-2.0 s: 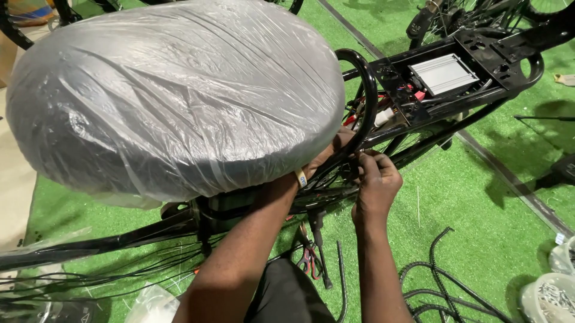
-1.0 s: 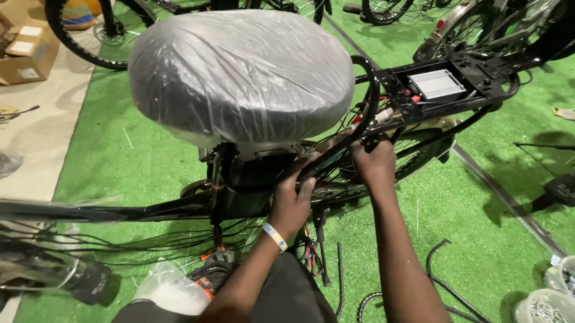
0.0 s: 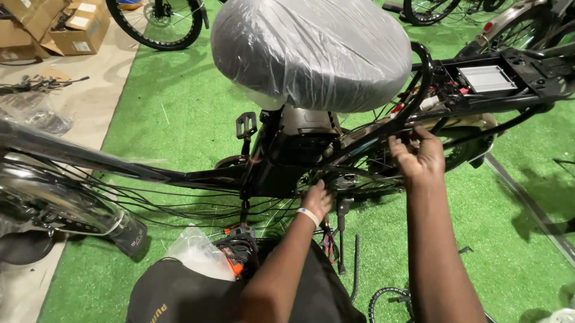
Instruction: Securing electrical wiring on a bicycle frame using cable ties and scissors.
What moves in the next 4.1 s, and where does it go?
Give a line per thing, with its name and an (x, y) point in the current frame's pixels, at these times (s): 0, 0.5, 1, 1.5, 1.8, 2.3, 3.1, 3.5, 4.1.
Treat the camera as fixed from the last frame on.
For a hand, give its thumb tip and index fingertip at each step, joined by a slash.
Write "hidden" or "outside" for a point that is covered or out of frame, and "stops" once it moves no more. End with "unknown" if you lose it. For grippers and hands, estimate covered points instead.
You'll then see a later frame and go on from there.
left hand: (324, 184)/(320, 185) (332, 174)/(329, 172) (296, 194)/(298, 193) (212, 199)/(207, 195) (201, 199)/(199, 202) (212, 207)/(204, 203) (347, 145)/(362, 137) (404, 111)/(410, 101) (424, 106)/(419, 97)
right hand: (414, 123)/(415, 130) (388, 141)/(384, 135) (360, 152)/(361, 150) (352, 146)/(350, 140) (356, 153)/(356, 146) (358, 139)/(363, 140) (412, 122)/(410, 118) (430, 112)/(419, 114) (417, 115)/(407, 114)

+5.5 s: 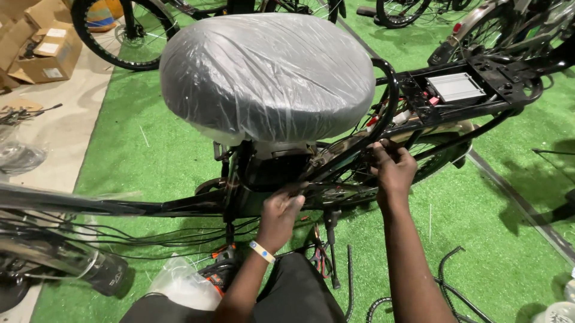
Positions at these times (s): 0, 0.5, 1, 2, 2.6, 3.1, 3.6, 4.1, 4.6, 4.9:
bundle of black bicycle cables: (153, 240) (153, 240) (153, 240) (61, 219) outside outside (39, 226) (46, 249) (44, 250) (42, 254)
left hand: (300, 198)/(305, 183) (184, 285)/(183, 272) (121, 280)/(122, 271) (98, 284)/(99, 282) (91, 283)/(93, 286) (30, 305)/(36, 304) outside outside outside outside
right hand: (370, 144)/(378, 143) (336, 188)/(349, 185) (185, 259)/(188, 258) (7, 242)/(20, 247) outside outside (49, 242)/(69, 240) (90, 252)/(106, 253) (107, 244)/(123, 243) (103, 251)/(119, 250)

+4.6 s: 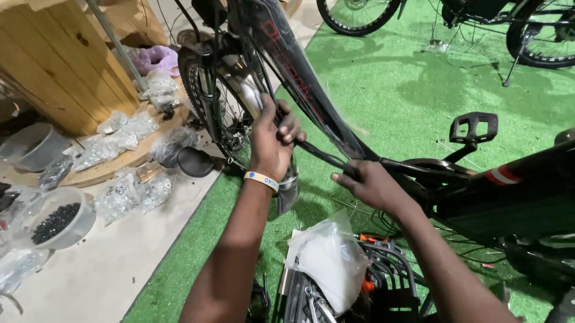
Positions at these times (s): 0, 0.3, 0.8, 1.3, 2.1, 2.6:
long black spiral cable wrap: outside outside outside outside outside (152, 308)
bundle of black bicycle cables: (316, 153) (307, 155) (327, 142) (282, 178) (229, 234) (229, 234)
left hand: (265, 95)/(287, 107) (276, 94)/(275, 96) (294, 93)/(296, 103) (285, 142)/(290, 137) (210, 233)/(209, 219) (190, 235)/(194, 226)
right hand: (334, 177)/(348, 186) (326, 182)/(336, 190) (362, 172)/(369, 176) (307, 188)/(328, 176) (218, 310)/(214, 290) (196, 211)/(196, 205)

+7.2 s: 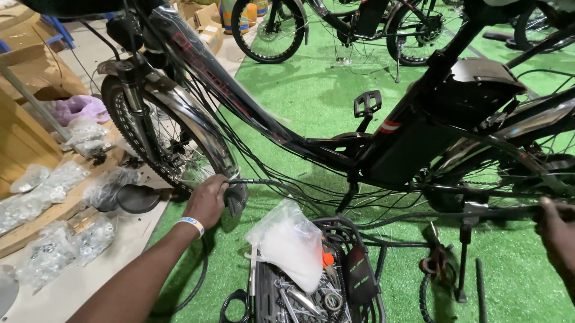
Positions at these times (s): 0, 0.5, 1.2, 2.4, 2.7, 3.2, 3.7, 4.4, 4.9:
long black spiral cable wrap: (328, 214) (338, 210) (321, 212) (318, 213) (309, 208) (308, 211) (316, 182) (373, 221) (347, 185)
left hand: (223, 188)/(225, 189) (224, 185)/(226, 185) (221, 182)/(224, 180) (222, 178)/(226, 175) (233, 180)/(235, 179) (235, 180)/(236, 182) (291, 183)/(292, 183) (317, 207)/(319, 208) (309, 203)/(314, 194)
right hand: (532, 195)/(530, 204) (548, 153)/(548, 163) (497, 195)/(502, 206) (502, 167)/(500, 173) (485, 174)/(491, 177) (501, 181)/(510, 180) (367, 201)/(375, 174) (407, 223)/(407, 220) (423, 263)/(444, 273)

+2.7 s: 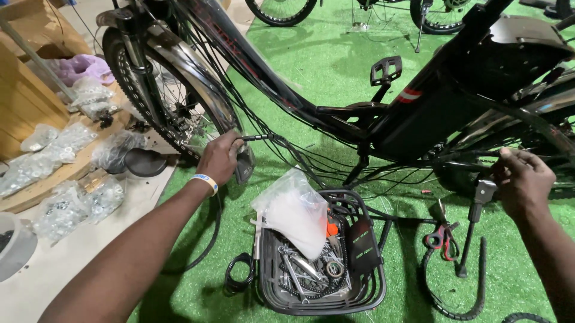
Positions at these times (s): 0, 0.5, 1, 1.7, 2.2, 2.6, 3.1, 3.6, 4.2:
red-handled scissors: (442, 234) (442, 234) (442, 234) (438, 229) (437, 227) (392, 212) (310, 219) (317, 208) (316, 212)
long black spiral cable wrap: (314, 178) (313, 180) (324, 150) (380, 193) (356, 155) (350, 149) (333, 152) (337, 167) (338, 176)
left hand: (238, 145)/(241, 145) (240, 145)/(241, 147) (298, 149)/(298, 149) (324, 177)/(325, 178) (315, 172)/(321, 163) (307, 160)/(312, 157) (300, 164)/(295, 153) (300, 179)/(306, 168) (300, 187)/(296, 177)
right hand: (504, 151)/(510, 154) (521, 158)/(531, 158) (376, 172)/(387, 144) (415, 197)/(415, 195) (426, 239)/(446, 249) (389, 227)/(390, 218) (307, 237)/(304, 238) (314, 221)/(322, 233) (315, 224)/(320, 241)

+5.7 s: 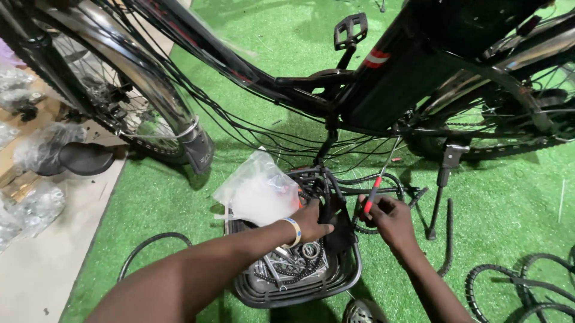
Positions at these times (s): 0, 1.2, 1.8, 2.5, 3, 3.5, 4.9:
long black spiral cable wrap: (346, 190) (255, 82) (174, 46) (171, 75) (218, 91) (274, 29) (202, 113)
bundle of black bicycle cables: (220, 117) (220, 117) (152, 69) (139, 35) (118, 44) (140, 48) (155, 60)
left hand: (331, 226)/(317, 213) (191, 92)/(190, 92) (130, 42)/(97, 38) (123, 31)/(135, 20) outside (95, 6)/outside (139, 21)/(150, 22)
right hand: (361, 202)/(365, 210) (297, 94)/(294, 96) (181, 66)/(180, 62) (173, 86)/(172, 86) (189, 47)/(184, 46) outside (151, 33)/(152, 14)

